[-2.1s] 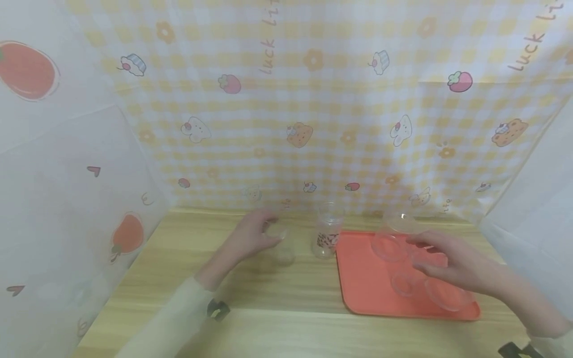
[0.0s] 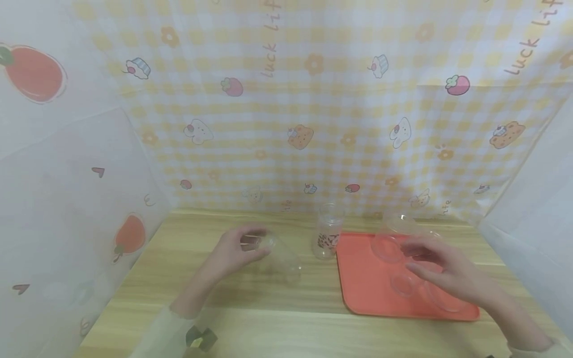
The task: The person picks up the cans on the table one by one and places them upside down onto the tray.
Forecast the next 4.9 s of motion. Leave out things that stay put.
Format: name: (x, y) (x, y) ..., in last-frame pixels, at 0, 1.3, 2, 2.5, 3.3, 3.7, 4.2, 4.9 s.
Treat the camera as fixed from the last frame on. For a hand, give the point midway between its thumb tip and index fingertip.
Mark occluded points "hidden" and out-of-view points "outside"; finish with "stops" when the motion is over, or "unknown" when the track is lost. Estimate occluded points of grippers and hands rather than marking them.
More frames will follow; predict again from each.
small clear plastic can: (277, 253) (288, 255) (290, 253) (292, 251) (300, 252) (304, 252) (309, 253) (313, 255)
left hand: (265, 242) (273, 244) (274, 244) (274, 243) (280, 243) (282, 244) (287, 244) (289, 245)
right hand: (403, 260) (389, 256) (380, 255) (376, 254) (372, 253) (369, 254) (364, 256) (356, 256)

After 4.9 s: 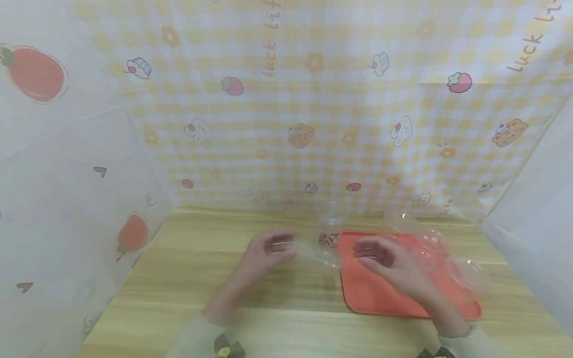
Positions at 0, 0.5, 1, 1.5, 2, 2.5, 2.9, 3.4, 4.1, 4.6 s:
small clear plastic can: (313, 254) (318, 253) (325, 252) (329, 251) (331, 252) (340, 249) (346, 247) (353, 246) (360, 246) (366, 244)
left hand: (290, 244) (294, 245) (300, 244) (303, 244) (306, 252) (301, 252) (297, 248) (298, 241) (327, 214) (340, 209)
right hand: (357, 255) (355, 254) (352, 254) (346, 258) (352, 256) (359, 252) (365, 248) (372, 246) (372, 242) (371, 239)

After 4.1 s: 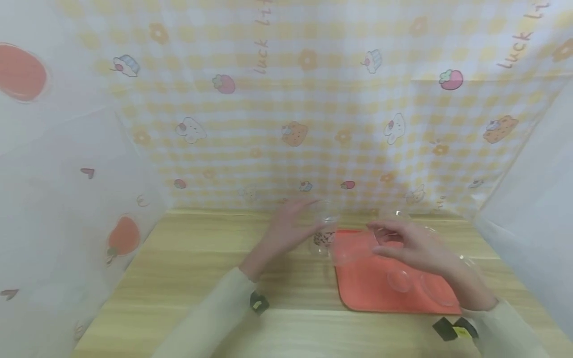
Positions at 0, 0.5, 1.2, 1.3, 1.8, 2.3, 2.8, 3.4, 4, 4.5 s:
small clear plastic can: (355, 245) (361, 242) (361, 241) (361, 241) (359, 235) (358, 233) stops
left hand: (321, 212) (335, 208) stops
right hand: (367, 240) (366, 237) (360, 235) (359, 235) (357, 230) (356, 225) (356, 223) (353, 224) (348, 224) (346, 222)

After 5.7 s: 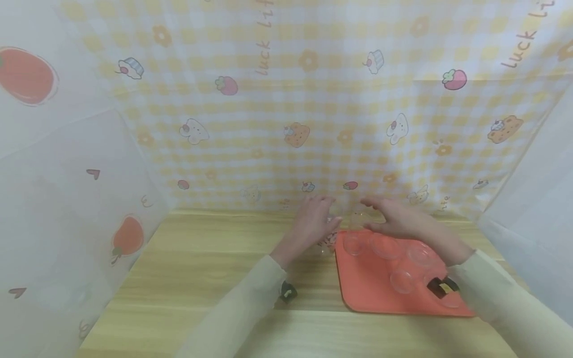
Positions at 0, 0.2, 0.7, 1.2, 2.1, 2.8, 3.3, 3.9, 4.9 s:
tall clear can with patterned label: (327, 233) (326, 232) (321, 229) (311, 227) (293, 225) (286, 221) (287, 224) (293, 222) (299, 220)
left hand: (336, 210) (334, 209) (327, 204) (317, 203) (285, 199) (266, 201) (262, 205) (263, 206) (268, 209)
right hand: (360, 214) (364, 214) (377, 215) (388, 218) (406, 220) (406, 221) (404, 223) (399, 220) (381, 219)

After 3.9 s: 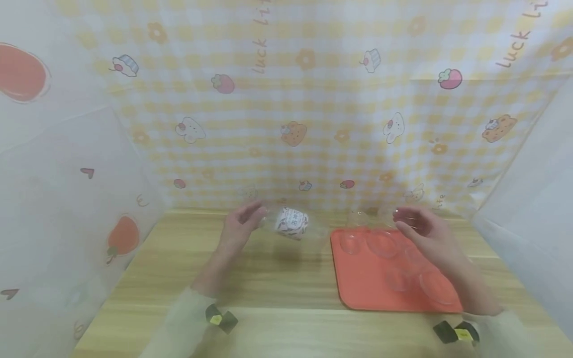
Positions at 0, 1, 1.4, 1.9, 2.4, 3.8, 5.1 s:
tall clear can with patterned label: (290, 221) (296, 219) (300, 218) (304, 217) (309, 217) (315, 218) (343, 222)
left hand: (260, 205) (266, 209) (269, 208) (272, 206) (277, 205) (280, 207) (263, 226)
right hand: (396, 219) (378, 217) (373, 217) (365, 216) (359, 217) (344, 217) (368, 218)

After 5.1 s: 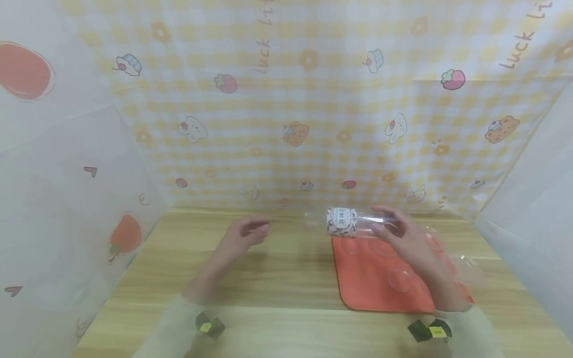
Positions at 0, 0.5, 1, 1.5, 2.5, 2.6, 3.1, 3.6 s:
tall clear can with patterned label: (345, 222) (352, 224) (358, 226) (363, 229) (371, 238) (371, 238) (374, 241) (377, 245)
left hand: (265, 226) (255, 236) (249, 241) (245, 242) (242, 243) (241, 243) (240, 244) (234, 244)
right hand: (370, 218) (378, 220) (384, 221) (389, 224) (394, 227) stops

